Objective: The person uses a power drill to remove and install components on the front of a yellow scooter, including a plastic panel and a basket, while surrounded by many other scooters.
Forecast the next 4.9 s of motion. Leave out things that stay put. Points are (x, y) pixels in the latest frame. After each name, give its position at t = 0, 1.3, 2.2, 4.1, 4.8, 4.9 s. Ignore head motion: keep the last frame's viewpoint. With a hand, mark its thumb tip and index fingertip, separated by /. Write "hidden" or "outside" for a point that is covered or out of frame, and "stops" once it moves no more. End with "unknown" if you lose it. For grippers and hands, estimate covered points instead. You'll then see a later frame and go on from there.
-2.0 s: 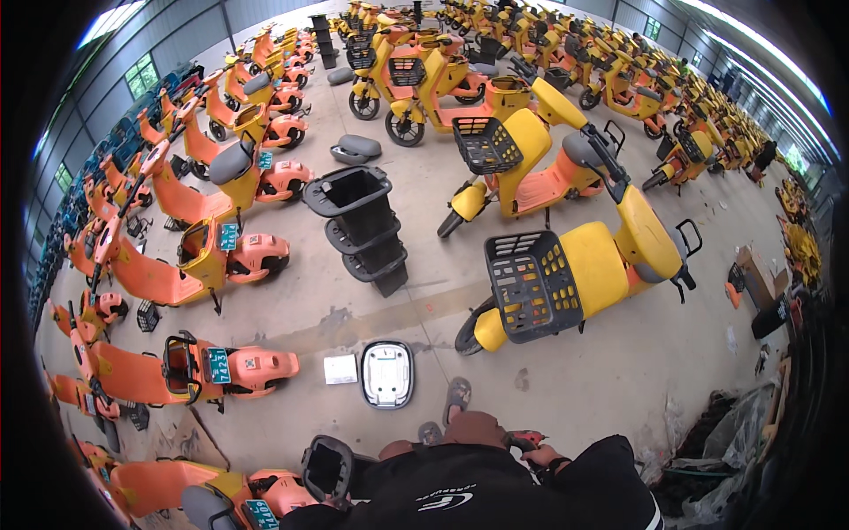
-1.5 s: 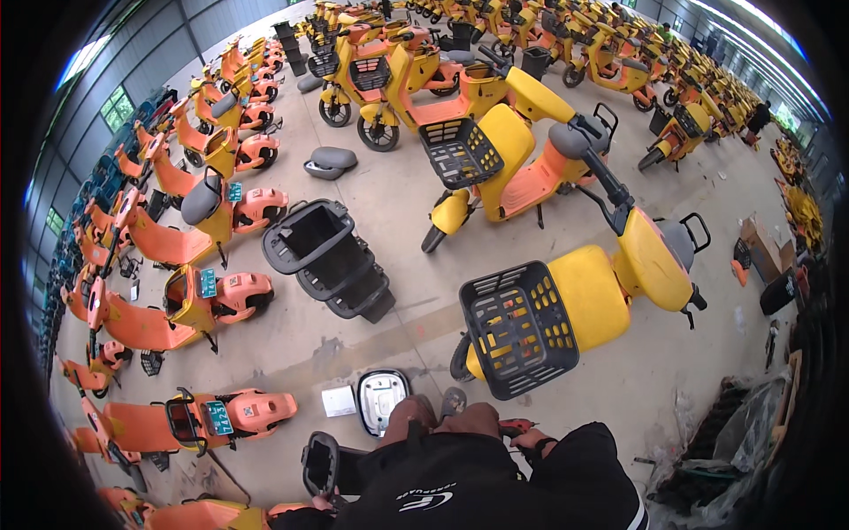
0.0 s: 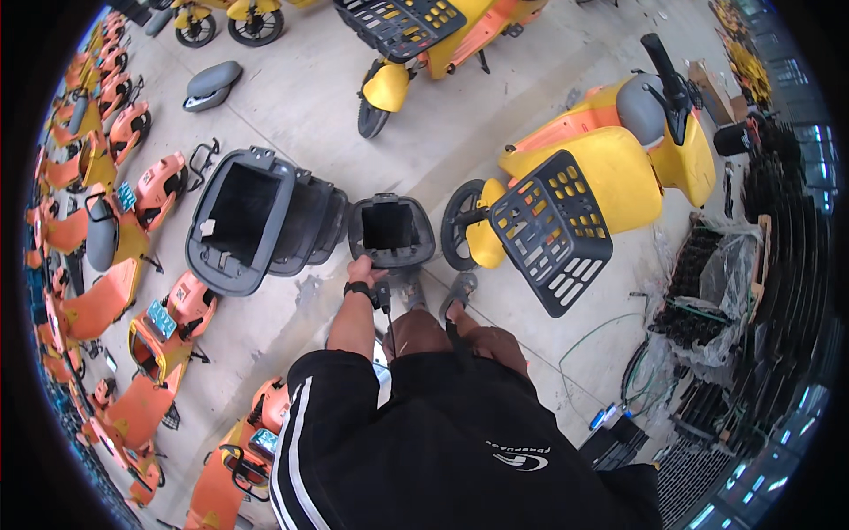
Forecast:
red cordless drill: hidden (570, 337) (550, 245) (544, 245) (549, 241) (551, 238)
dark gray plastic bin: (391, 231) (444, 226) stops
left hand: (371, 262)/(372, 261) (446, 242)/(441, 246) (551, 248)/(536, 244) (549, 242)/(538, 237) (552, 237)/(543, 232) (556, 237)/(548, 233)
right hand: (525, 399)/(529, 400) (556, 375)/(582, 349) (552, 287)/(561, 257) (542, 276)/(555, 253) (546, 274)/(557, 252) (549, 272)/(558, 255)

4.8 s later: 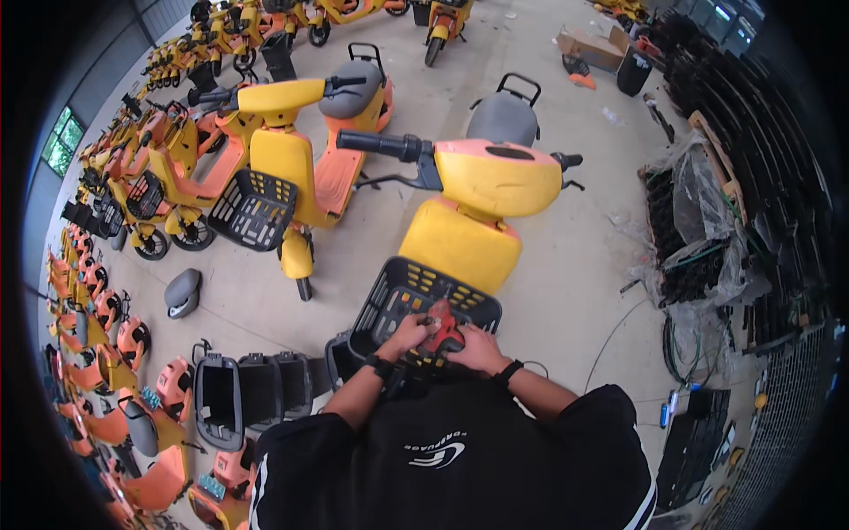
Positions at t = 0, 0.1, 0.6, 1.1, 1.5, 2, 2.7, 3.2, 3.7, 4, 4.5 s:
red cordless drill: (443, 327) (442, 324) (441, 335) (438, 336) (442, 352) (445, 348) (445, 348) (444, 349) (452, 344) stops
left hand: (441, 324)/(438, 321) (443, 322)/(442, 320) (439, 316)/(438, 317) (450, 288)/(444, 300) (447, 287)/(444, 301) (444, 288)/(449, 299) (446, 290)/(449, 304) (451, 294)/(440, 298) (456, 287)/(462, 297) (465, 288)/(456, 290) (433, 299)/(437, 310)
right hand: (452, 356)/(460, 331) (452, 354)/(461, 333) (452, 360)/(459, 333) (453, 364)/(457, 338) (462, 377)/(461, 349) (464, 375)/(465, 348) (463, 374)/(464, 348) (461, 375)/(463, 349) (466, 369)/(470, 346) stops

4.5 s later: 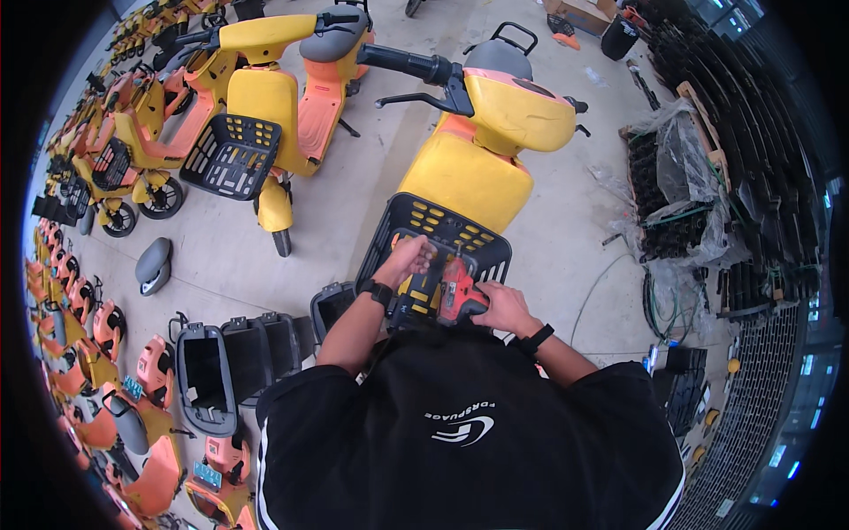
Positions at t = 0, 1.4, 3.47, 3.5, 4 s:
red cordless drill: (459, 289) (441, 277) stops
left hand: (435, 241)/(440, 253) (450, 252)/(435, 261) stops
right hand: (478, 317)/(481, 288) (457, 300)/(461, 272) stops

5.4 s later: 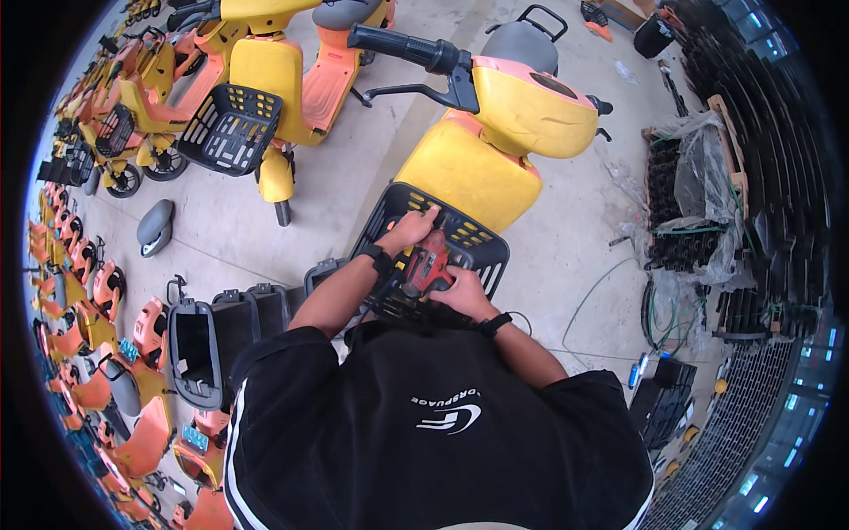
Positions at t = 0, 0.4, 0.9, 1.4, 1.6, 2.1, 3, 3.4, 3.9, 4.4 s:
red cordless drill: (428, 266) (429, 266) (431, 267) (432, 274) (431, 266) (430, 276) (430, 277) (421, 296) (428, 293) (432, 289)
left hand: (443, 210)/(430, 232) (440, 206)/(433, 226) (439, 208)/(435, 226) (444, 246)/(431, 255) (444, 237)/(434, 243) (445, 243)/(430, 249) (446, 219)/(445, 229) (423, 225)/(424, 239) (324, 251)/(329, 250) (351, 272)/(354, 271)
right hand: (435, 294)/(442, 278) (438, 298)/(445, 280) (441, 298)/(450, 279) (444, 302)/(453, 273) (442, 296)/(451, 268) (438, 301)/(447, 281) (443, 306)/(449, 278) (444, 320)/(440, 289) (453, 317)/(449, 289) (449, 312)/(456, 294)

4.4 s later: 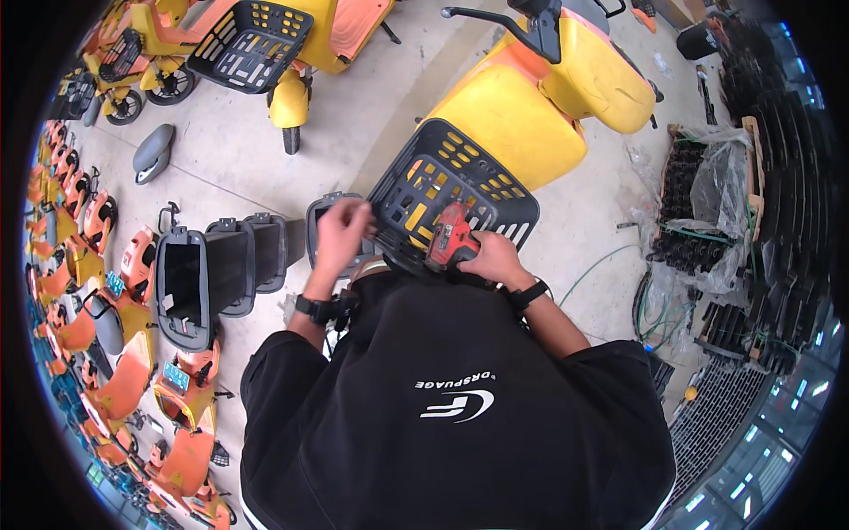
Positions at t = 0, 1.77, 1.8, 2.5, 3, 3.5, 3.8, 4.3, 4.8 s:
red cordless drill: (452, 238) (444, 220) (444, 220) (442, 219) (437, 225) (440, 233) (443, 232) (448, 226) (448, 227)
left hand: (369, 209)/(371, 208) (435, 229)/(432, 222) (435, 228)/(431, 222) (432, 225)/(430, 217) (443, 207)/(438, 198) (455, 188)/(446, 189) (453, 185)/(443, 189) (328, 180)/(323, 194) (337, 196)/(331, 217)
right hand: (467, 266)/(476, 247) (447, 252)/(462, 230) (447, 252)/(462, 230) (442, 249)/(457, 233) (441, 253)/(456, 239) (448, 262)/(460, 247) (453, 265)/(464, 248) (456, 257)/(468, 239) (455, 257)/(469, 241)

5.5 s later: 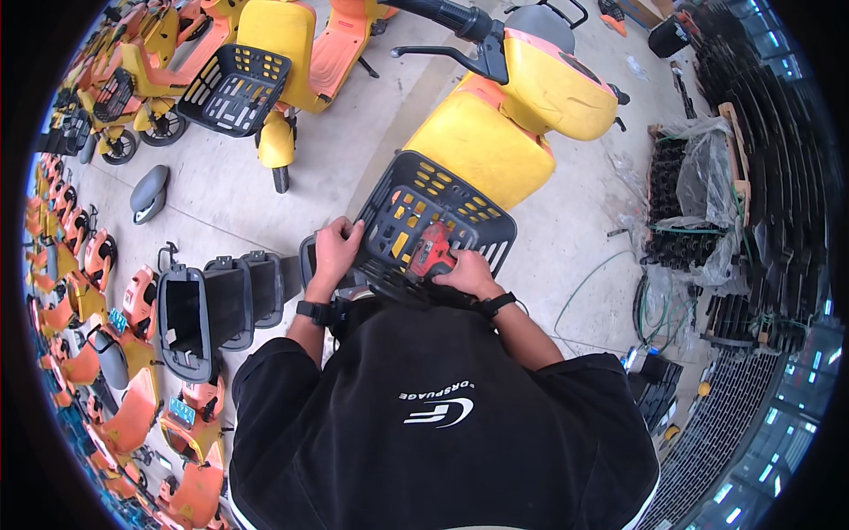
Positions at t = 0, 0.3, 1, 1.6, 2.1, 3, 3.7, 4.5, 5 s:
left hand: (364, 222)/(351, 237) (366, 223)/(354, 236) (416, 246)/(404, 236) (432, 266)/(421, 258) stops

